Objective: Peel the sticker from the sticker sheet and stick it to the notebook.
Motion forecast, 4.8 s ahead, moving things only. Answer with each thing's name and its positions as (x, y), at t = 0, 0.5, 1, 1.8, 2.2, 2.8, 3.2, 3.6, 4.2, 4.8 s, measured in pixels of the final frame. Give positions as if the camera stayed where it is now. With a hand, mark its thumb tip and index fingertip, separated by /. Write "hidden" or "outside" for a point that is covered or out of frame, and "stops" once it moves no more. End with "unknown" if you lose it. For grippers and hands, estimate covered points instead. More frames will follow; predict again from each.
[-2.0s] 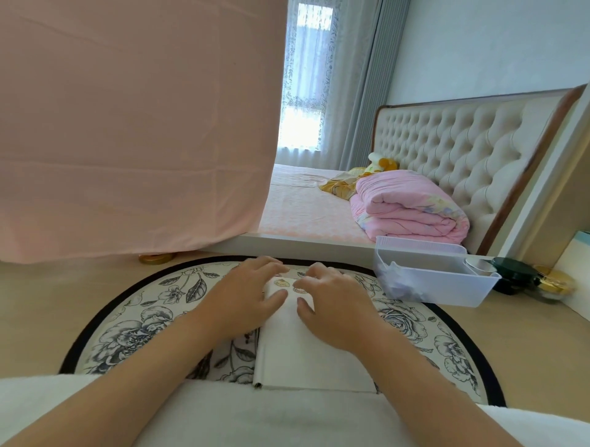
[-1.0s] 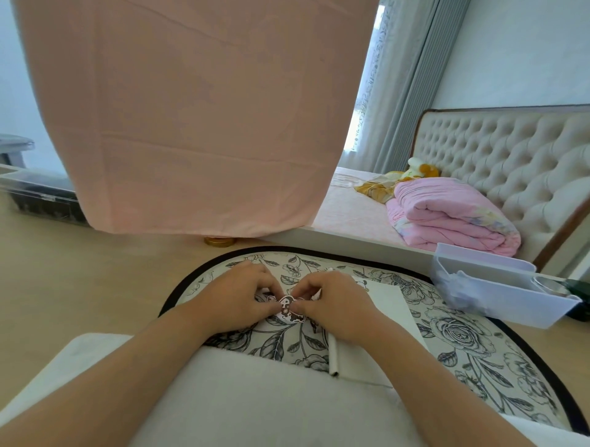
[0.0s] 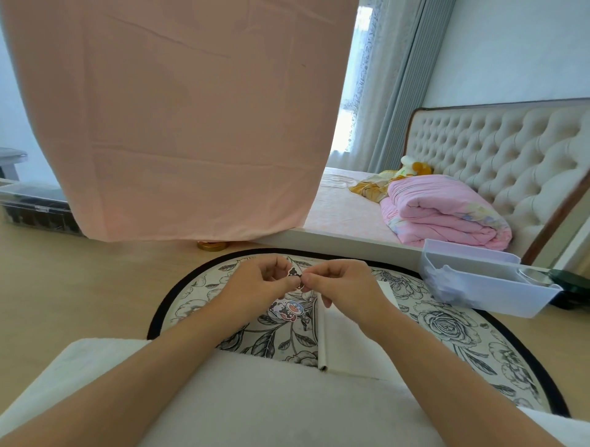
black-and-white cartoon sticker: (296, 277) (358, 279) (354, 284) (348, 280) (348, 282) (351, 286) (352, 277) (356, 278) (355, 280) (354, 273)
left hand: (299, 279)/(292, 278) (364, 284)/(362, 289) (355, 292)/(351, 301) (352, 284)/(353, 292) (356, 286)/(355, 293) (355, 290)/(350, 299) (357, 280)/(347, 269) (359, 279)/(359, 290) (354, 279)/(357, 290) (356, 278)/(355, 287)
right hand: (304, 277)/(302, 279) (368, 282)/(367, 287) (364, 288)/(369, 292) (358, 280)/(360, 292) (361, 284)/(358, 292) (364, 287)/(360, 297) (366, 278)/(363, 289) (363, 279)/(358, 287) (361, 278)/(358, 287) (359, 276)/(357, 278)

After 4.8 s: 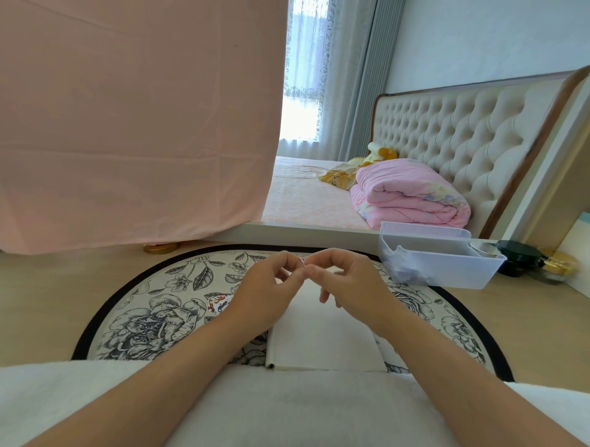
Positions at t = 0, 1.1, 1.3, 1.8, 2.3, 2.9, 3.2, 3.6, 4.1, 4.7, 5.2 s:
black-and-white cartoon sticker: (302, 263) (365, 245) (358, 255) (318, 255) (319, 254) (335, 251) (327, 272) stops
left hand: (305, 268)/(304, 277) (361, 247)/(365, 259) (355, 257)/(357, 269) (318, 258)/(323, 270) (311, 257)/(313, 262) (310, 265)/(311, 247) (308, 281)/(310, 268) (309, 280)/(311, 266) (314, 287)/(328, 271) (315, 287)/(327, 272) (317, 286)/(331, 269)
right hand: (307, 266)/(305, 268) (416, 231)/(412, 229) (408, 237)/(405, 232) (320, 261)/(323, 259) (325, 260)/(328, 257) (340, 248)/(341, 253) (326, 264)/(332, 277) (325, 266)/(334, 279) (325, 270)/(332, 278) (333, 284)/(324, 266) (336, 287)/(329, 266)

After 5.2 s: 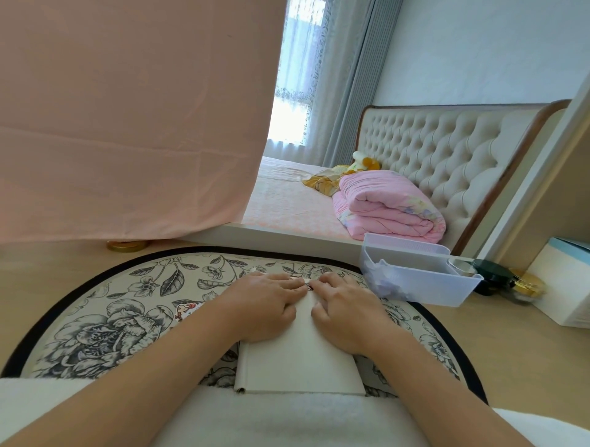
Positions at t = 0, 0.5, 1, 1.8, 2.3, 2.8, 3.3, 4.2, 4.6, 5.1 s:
round blue-and-red cartoon sticker: hidden hidden hidden (219, 315) (219, 313) (214, 292) (216, 291) (306, 280) (296, 284) (293, 285)
left hand: (297, 298)/(313, 280) (296, 301)/(308, 282) (296, 303)/(310, 279) (188, 296)/(204, 283) (201, 312)/(207, 300) (210, 292)/(211, 291) (208, 292)/(209, 291) (304, 281)/(304, 290) (292, 288)/(296, 295) (293, 282)/(291, 289)
right hand: (316, 299)/(310, 276) (319, 302)/(314, 280) (317, 297)/(310, 289) (228, 300)/(222, 294) (213, 314)/(219, 309) (215, 300)/(223, 295) (228, 292)/(223, 294) (309, 281)/(309, 286) (302, 285)/(298, 288) (299, 280)/(298, 290)

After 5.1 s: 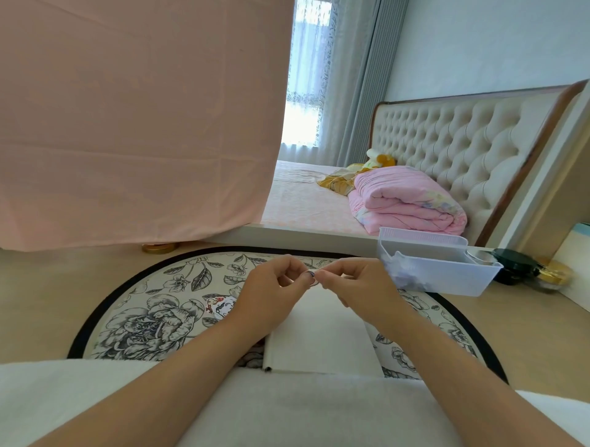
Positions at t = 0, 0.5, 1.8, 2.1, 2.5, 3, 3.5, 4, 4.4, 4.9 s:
round blue-and-red cartoon sticker: (312, 276) (313, 280) (316, 286) (313, 282) (315, 274) (312, 273) (315, 275) (322, 269) (342, 254) (356, 255)
left hand: (311, 273)/(310, 280) (312, 278)/(313, 285) (316, 285)/(315, 291) (316, 279)/(314, 285) (316, 275)/(318, 280) (311, 276)/(313, 282) (311, 274)/(312, 281) (312, 269)/(323, 272) (341, 256)/(343, 264) (343, 258)/(350, 268)
right hand: (317, 271)/(316, 280) (315, 276)/(316, 285) (322, 284)/(318, 293) (325, 281)/(320, 295) (322, 273)/(316, 281) (317, 275)/(311, 277) (320, 272)/(315, 281) (325, 261)/(323, 269) (346, 256)/(344, 262) (417, 241)/(416, 244)

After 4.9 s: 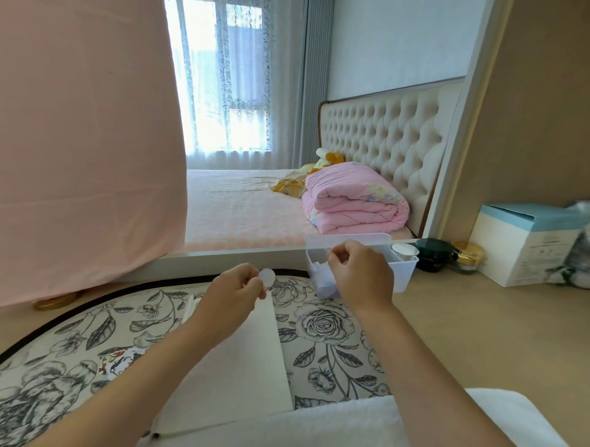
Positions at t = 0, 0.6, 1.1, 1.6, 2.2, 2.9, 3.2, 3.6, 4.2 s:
round blue-and-red cartoon sticker: (266, 277) (243, 293) (253, 280) (252, 294) (253, 289) (254, 293) (266, 291) (264, 302) (264, 304)
left hand: (255, 282)/(262, 291) (234, 293)/(242, 304) (239, 277)/(244, 283) (243, 288)/(242, 300) (247, 285)/(243, 282) (247, 287)/(243, 281) (246, 303)/(248, 290) (249, 312)/(249, 298) (249, 313)/(250, 299)
right hand: (331, 250)/(332, 253) (241, 297)/(246, 288) (258, 277)/(259, 281) (263, 282)/(262, 286) (261, 284)/(258, 288) (258, 285)/(260, 291) (269, 288)/(275, 296) (261, 298)/(277, 307) (263, 302)/(271, 310)

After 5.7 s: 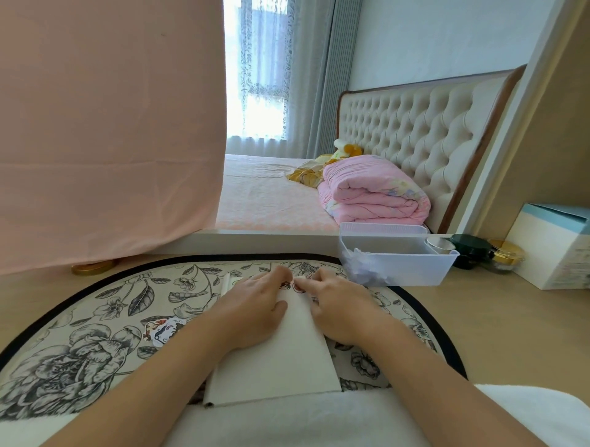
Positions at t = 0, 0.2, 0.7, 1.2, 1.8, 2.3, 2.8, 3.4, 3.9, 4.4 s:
black-and-pink cartoon sticker: hidden hidden hidden hidden hidden (178, 319) (171, 304) (172, 307) (160, 307) (152, 305)
left hand: (281, 296)/(295, 278) (286, 293)/(297, 270) (291, 299)/(301, 273) (283, 282)/(290, 264) (166, 324)/(176, 310) (172, 324)/(181, 307) (171, 312)/(173, 304) (171, 307)/(174, 309) (164, 304)/(167, 309) (158, 301)/(162, 303)
right hand: (310, 295)/(290, 271) (310, 295)/(292, 275) (318, 304)/(297, 288) (303, 290)/(290, 274) (168, 326)/(172, 305) (179, 319)/(184, 316) (182, 298)/(177, 300) (178, 306)/(180, 307) (176, 301)/(176, 305) (163, 298)/(154, 308)

